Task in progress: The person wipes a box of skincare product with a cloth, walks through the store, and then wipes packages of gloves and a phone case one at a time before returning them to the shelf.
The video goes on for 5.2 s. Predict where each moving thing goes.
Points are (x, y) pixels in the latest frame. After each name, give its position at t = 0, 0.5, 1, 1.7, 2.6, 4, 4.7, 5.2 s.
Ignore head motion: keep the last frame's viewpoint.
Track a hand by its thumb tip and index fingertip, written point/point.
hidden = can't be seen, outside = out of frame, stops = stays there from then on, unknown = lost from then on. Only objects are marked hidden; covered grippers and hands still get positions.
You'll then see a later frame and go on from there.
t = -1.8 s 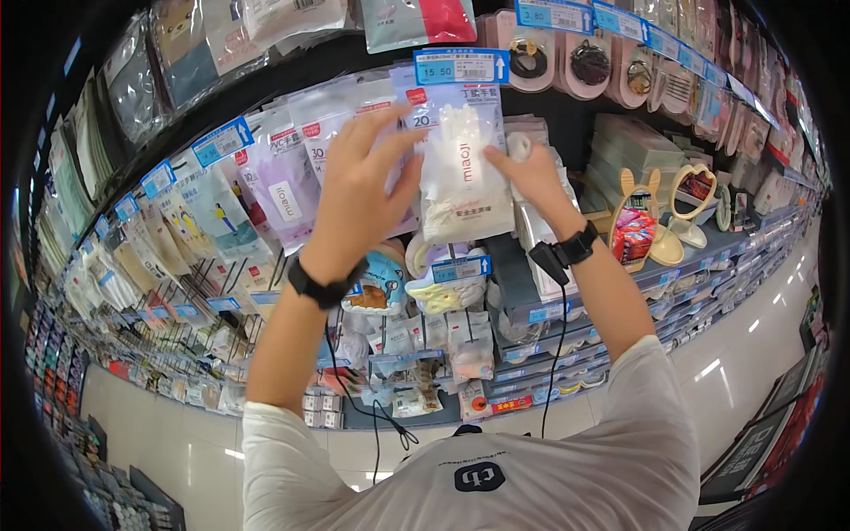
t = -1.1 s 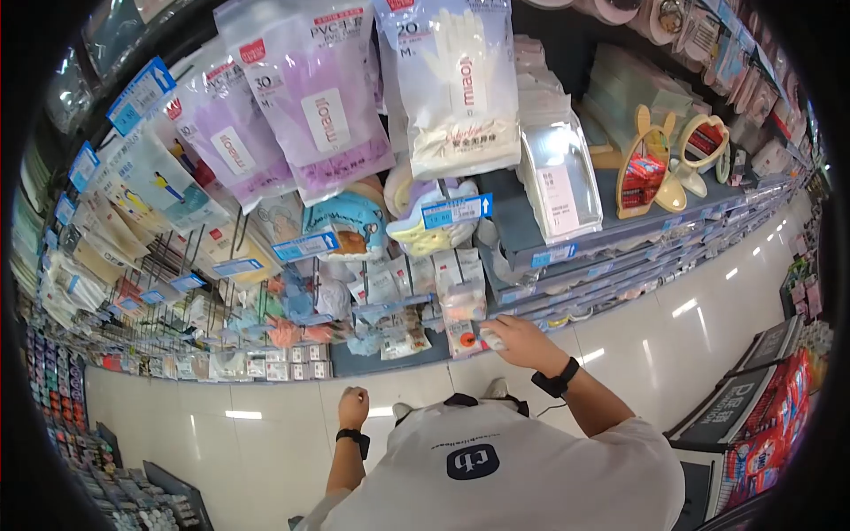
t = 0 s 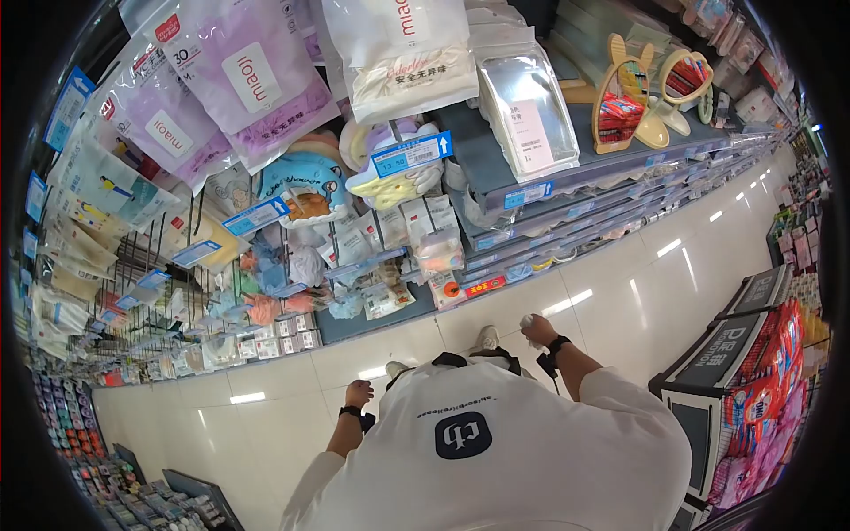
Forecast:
white cleaning cloth: (529, 325) (553, 282) (608, 221) (574, 153) (635, 154) (572, 148) (587, 157) (604, 149)
clear-wrapped rectangular mirror with pink label: (526, 113) (526, 113) (526, 113) (527, 111) (522, 127) (559, 194) (554, 172) (553, 161)
left hand: (367, 382)/(371, 383) (367, 344)/(371, 345) (437, 273)/(436, 268) (523, 157)/(493, 138) (545, 179)/(513, 148) (564, 252)/(542, 211) (567, 237)/(538, 196) (572, 223)/(545, 185)
right hand: (522, 330)/(526, 324) (550, 289)/(555, 270) (591, 219)/(595, 204) (570, 164)/(567, 141) (613, 158)/(636, 130) (580, 166)/(577, 115) (596, 182)/(597, 136) (606, 187)/(600, 147)

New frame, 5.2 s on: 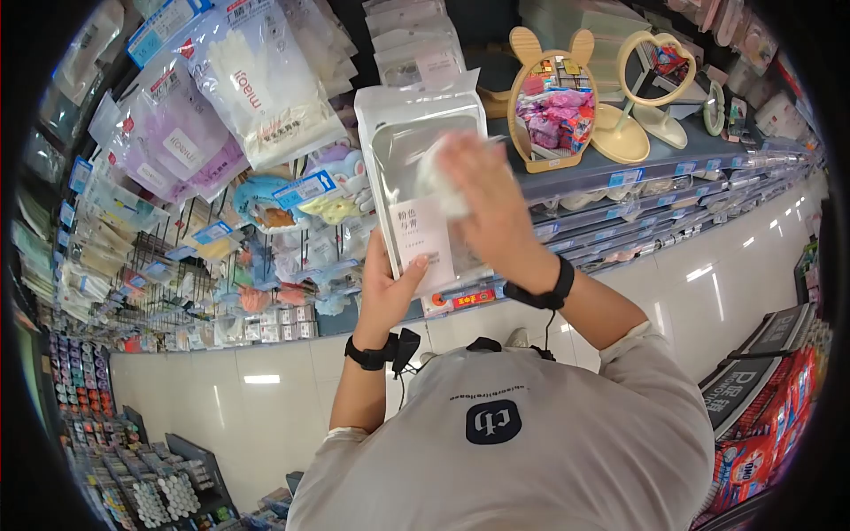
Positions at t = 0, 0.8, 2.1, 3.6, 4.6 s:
white cleaning cloth: (445, 177) (449, 192) (497, 174) (427, 259) (439, 287)
clear-wrapped rectangular mirror with pink label: (428, 189) (423, 179) (403, 187) (413, 188) (397, 158)
left hand: (424, 257)/(402, 216) (387, 225)/(397, 207) (396, 234)/(387, 211) (399, 245)/(393, 227) (365, 219)/(379, 198)
right hand: (458, 219)/(428, 177) (472, 225)/(432, 195) (482, 170)/(481, 143) (448, 252)/(420, 207) (448, 279)/(417, 263)

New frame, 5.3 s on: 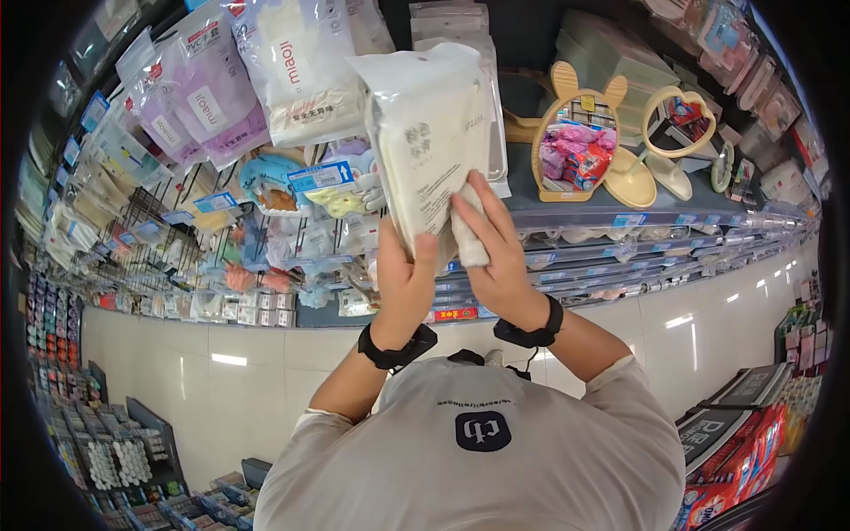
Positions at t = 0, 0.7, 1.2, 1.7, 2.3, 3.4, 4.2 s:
white cleaning cloth: (469, 228) (517, 206) (520, 187) (464, 176) (486, 179) (501, 177) (493, 190)
clear-wrapped rectangular mirror with pink label: (428, 149) (449, 181) (427, 186) (455, 215) (442, 242) (452, 130) (462, 143)
left hand: (429, 231)/(416, 204) (421, 233)/(384, 186) (393, 228)/(402, 215) (419, 256)/(418, 243) (403, 284)/(394, 276) (433, 159)/(426, 156) (448, 172)/(416, 153)
right hand: (471, 241)/(458, 196) (480, 212)/(481, 189) (521, 184)/(526, 161) (475, 196)/(460, 147) (505, 198)/(479, 158) (488, 182)/(499, 156) (503, 204)/(504, 164)

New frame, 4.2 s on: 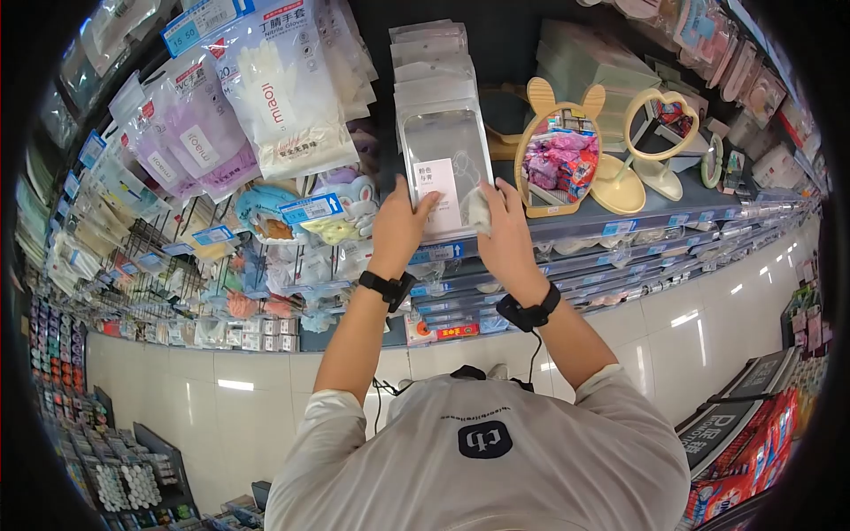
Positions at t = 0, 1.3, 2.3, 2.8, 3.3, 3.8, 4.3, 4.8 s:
white cleaning cloth: (478, 211) (536, 386) (420, 335) (428, 341) (368, 368) (285, 378) (290, 292) (241, 177)
left hand: (434, 196)/(402, 179) (345, 387)/(350, 390) (417, 327)/(409, 320) (434, 342)/(433, 335) (367, 365)/(382, 358) (284, 386)/(302, 379) (223, 336)/(233, 332) (192, 168)/(187, 157)
right hand: (489, 224)/(487, 185) (533, 377)/(541, 380) (430, 346)/(437, 323) (448, 363)/(446, 342) (376, 393)/(373, 368) (292, 398)/(288, 373) (283, 282)/(290, 263) (226, 161)/(240, 128)

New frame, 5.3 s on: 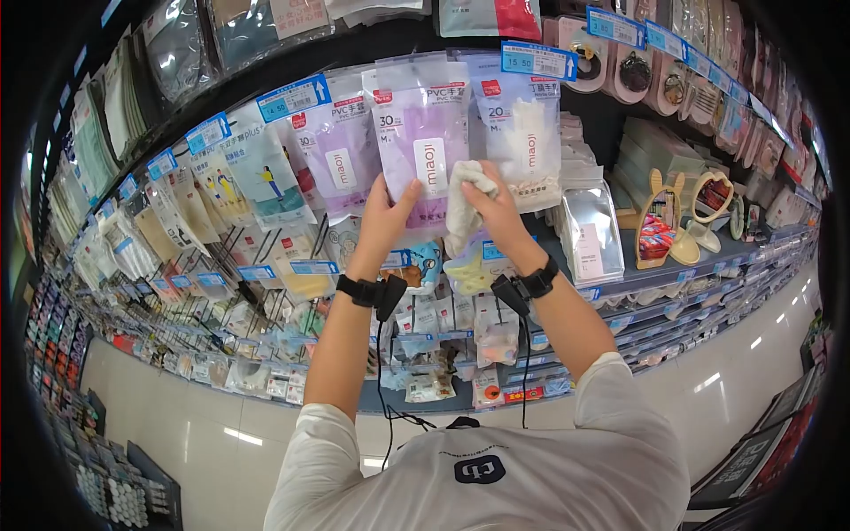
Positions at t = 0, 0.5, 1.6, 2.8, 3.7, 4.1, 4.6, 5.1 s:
white cleaning cloth: (465, 199) (467, 272) (394, 314) (420, 343) (405, 357) (427, 288) (435, 317) (475, 318)
purple PVC gloves package: (422, 146) (412, 220) (440, 278) (387, 261) (387, 275) (411, 290) (400, 274) (418, 294)
left hand: (416, 180)/(406, 173) (417, 266)/(398, 235) (418, 348)/(415, 328) (376, 293)/(388, 280) (372, 306)/(421, 298) (415, 324)/(417, 301) (387, 310)/(393, 277) (411, 329)/(394, 289)
right hand: (463, 185)/(455, 174) (470, 260)/(468, 237) (413, 316)/(382, 301) (432, 347)/(414, 323) (407, 356)/(400, 339) (426, 291)/(429, 273) (405, 334)/(431, 285) (441, 334)/(452, 295)

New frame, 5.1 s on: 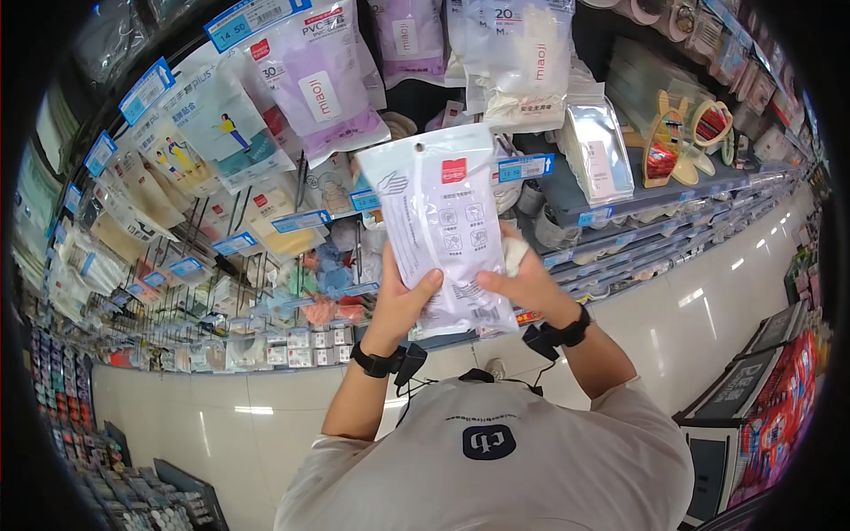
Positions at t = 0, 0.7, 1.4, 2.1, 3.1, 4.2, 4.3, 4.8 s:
white cleaning cloth: (513, 252) (464, 210) (447, 285) (455, 298) (434, 284) (471, 280) (465, 293) (509, 253)
purple PVC gloves package: (442, 232) (455, 239) (430, 224) (389, 214) (434, 216) (400, 210) (400, 208) (392, 218)
left hand: (440, 275)/(406, 230) (461, 288)/(444, 253) (445, 277)/(422, 243) (410, 248)/(391, 227) (453, 279)/(431, 236) (393, 247)/(410, 225) (390, 244)/(409, 222) (389, 250)/(400, 225)
right hand: (477, 276)/(480, 228) (481, 219)/(465, 182) (461, 281)/(439, 266) (465, 299)/(446, 285) (450, 270)/(425, 248) (463, 322)/(442, 312) (467, 326)/(446, 320) (511, 261)/(502, 238)

